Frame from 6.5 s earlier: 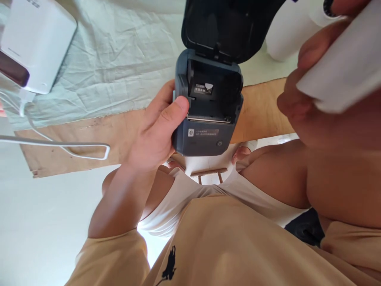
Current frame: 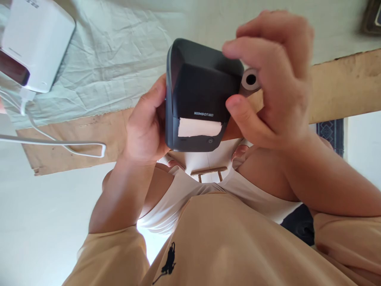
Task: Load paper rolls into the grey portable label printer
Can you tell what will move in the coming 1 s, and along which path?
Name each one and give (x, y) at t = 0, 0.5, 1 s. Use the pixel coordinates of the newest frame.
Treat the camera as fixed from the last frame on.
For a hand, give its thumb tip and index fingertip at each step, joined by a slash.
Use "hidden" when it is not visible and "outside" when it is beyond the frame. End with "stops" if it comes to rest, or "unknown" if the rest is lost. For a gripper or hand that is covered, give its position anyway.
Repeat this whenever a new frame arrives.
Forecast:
right hand: (232, 101)/(221, 52) (221, 114)/(215, 62) (218, 127)/(224, 67)

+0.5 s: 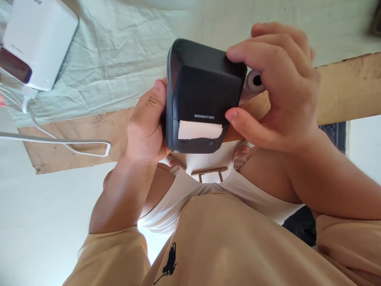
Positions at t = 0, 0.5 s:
left hand: (161, 74)/(179, 103) (152, 57)/(201, 85)
right hand: (227, 114)/(223, 62) (224, 128)/(233, 66)

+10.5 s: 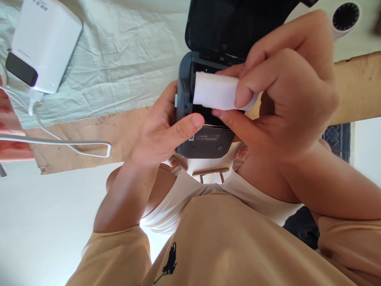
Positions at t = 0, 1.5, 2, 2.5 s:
white paper roll: (223, 91) (212, 102) (211, 110) hidden
left hand: (209, 111)/(204, 91) (209, 115)/(208, 92) (195, 132)/(188, 58) unknown
right hand: (225, 98)/(240, 107) (219, 107)/(218, 115) unknown

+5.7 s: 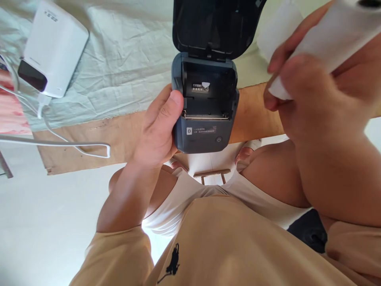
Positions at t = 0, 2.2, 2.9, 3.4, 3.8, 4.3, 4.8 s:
grey portable label printer: (205, 102) (206, 102) (206, 105) (202, 111) (202, 113) (206, 112) (200, 111)
white paper roll: (327, 44) (255, 80) stops
white paper roll: (280, 30) (297, 49) (248, 77) (207, 100) (205, 115) (210, 135) (202, 137)
left hand: (171, 78)/(201, 91) (164, 79)/(203, 91) (149, 30)/(200, 51) (185, 95)/(200, 101) (197, 125)/(186, 74) (198, 133)/(189, 81) (182, 117)/(191, 94)
right hand: (279, 59)/(281, 63) (280, 75)/(284, 31) unknown

